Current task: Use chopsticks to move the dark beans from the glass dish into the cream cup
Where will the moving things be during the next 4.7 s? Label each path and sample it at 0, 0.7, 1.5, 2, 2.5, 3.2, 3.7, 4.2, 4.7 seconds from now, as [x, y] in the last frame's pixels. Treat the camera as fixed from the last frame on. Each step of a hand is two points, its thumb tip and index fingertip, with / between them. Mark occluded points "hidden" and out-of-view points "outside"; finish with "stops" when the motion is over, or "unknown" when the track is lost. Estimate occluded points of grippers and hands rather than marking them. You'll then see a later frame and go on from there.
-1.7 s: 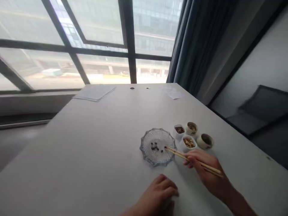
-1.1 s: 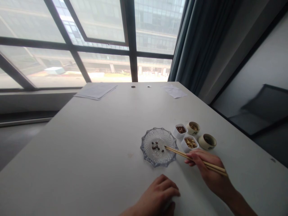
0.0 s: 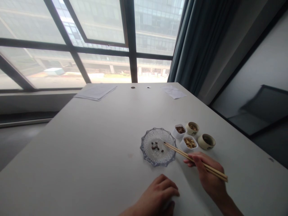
pair of wooden chopsticks: [195, 161] [190, 160] [189, 160] [254, 172] [250, 176] [192, 159] [207, 162] [258, 166] [184, 158]
small dark bean: [165, 143] [162, 143] [162, 143] [205, 131] hidden hidden hidden hidden hidden
small dark bean: [162, 151] [162, 151] [162, 151] [162, 151] [162, 151] [162, 151] [167, 146] hidden hidden
right hand: [192, 155]/[187, 158] [188, 155]/[183, 158] [188, 154]/[181, 160] [253, 167]/[237, 162] [242, 162]/[230, 159] [186, 156]/[185, 166] [206, 155]/[198, 159] [256, 155]/[245, 156] [181, 155]/[176, 159]

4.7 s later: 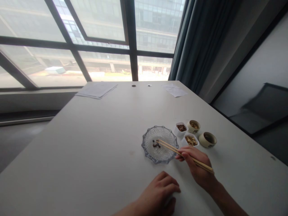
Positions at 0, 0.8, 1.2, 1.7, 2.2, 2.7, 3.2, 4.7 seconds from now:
pair of wooden chopsticks: [185, 155] [186, 155] [187, 156] [188, 156] [187, 155] [187, 155] [265, 169] [178, 154]
small dark bean: [157, 141] [158, 141] [159, 142] [159, 142] [159, 141] [159, 141] [211, 129] hidden
right hand: [182, 152]/[177, 157] [185, 150]/[179, 157] [184, 151]/[179, 157] [187, 151]/[181, 156] [185, 153]/[180, 156] [186, 150]/[179, 154] [267, 160]/[249, 158] [176, 150]/[171, 154]

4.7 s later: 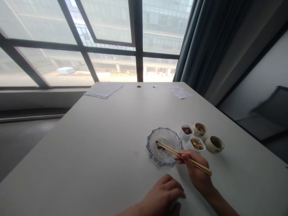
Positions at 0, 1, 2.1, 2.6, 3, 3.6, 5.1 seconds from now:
pair of wooden chopsticks: [184, 157] [275, 180] [191, 168] [207, 172] [276, 181] [199, 166] [198, 168]
small dark bean: [157, 142] [220, 141] hidden hidden hidden hidden hidden
small dark bean: [162, 146] [162, 146] [162, 147] [169, 140] [217, 138] hidden hidden
left hand: [176, 208]/[185, 202] [172, 202]/[187, 201] [176, 208]/[188, 203] [174, 207]/[187, 201] [173, 204]/[187, 202] [175, 206]/[187, 202] [175, 207]/[187, 203]
right hand: [182, 153]/[177, 157] [277, 173]/[263, 170] [190, 162]/[184, 167] [207, 166]/[198, 166] [275, 169]/[259, 168] [195, 160]/[190, 166] [193, 161]/[189, 168]

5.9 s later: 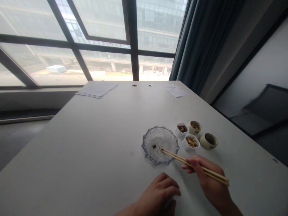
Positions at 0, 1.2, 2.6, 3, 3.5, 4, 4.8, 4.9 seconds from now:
pair of wooden chopsticks: [194, 166] [195, 167] [196, 162] [255, 165] [259, 167] [185, 159] [197, 163] [232, 172]
small dark bean: [162, 150] [164, 149] [165, 151] [206, 133] hidden hidden hidden hidden
small dark bean: [155, 146] [155, 146] [155, 146] [155, 146] [155, 146] [155, 146] [161, 139] [179, 132]
right hand: [190, 159]/[184, 165] [189, 159]/[184, 165] [188, 157]/[187, 167] [257, 157]/[243, 156] [255, 157]/[241, 155] [182, 154]/[177, 159] [195, 158]/[189, 160] [224, 160]/[215, 157]

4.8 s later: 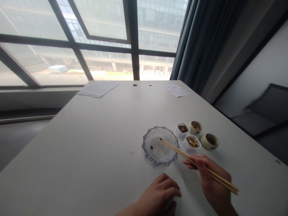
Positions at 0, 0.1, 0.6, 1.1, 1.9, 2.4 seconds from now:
pair of wooden chopsticks: [198, 164] [234, 173] [271, 175] [181, 164] [180, 166] [270, 174]
small dark bean: [161, 139] [180, 133] hidden hidden hidden hidden
right hand: [196, 159]/[190, 161] [226, 161]/[217, 158] [264, 160]/[250, 159] [179, 160]/[174, 165] [179, 162]/[174, 166] [270, 164]/[255, 162]

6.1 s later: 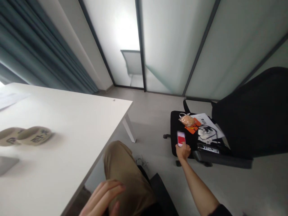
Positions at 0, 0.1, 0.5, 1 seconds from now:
mint green smartphone with red screen: [181, 140] [181, 141] [165, 147] outside
right hand: [178, 143]/[182, 142] [178, 143]/[181, 143] [169, 148]/[167, 150] outside

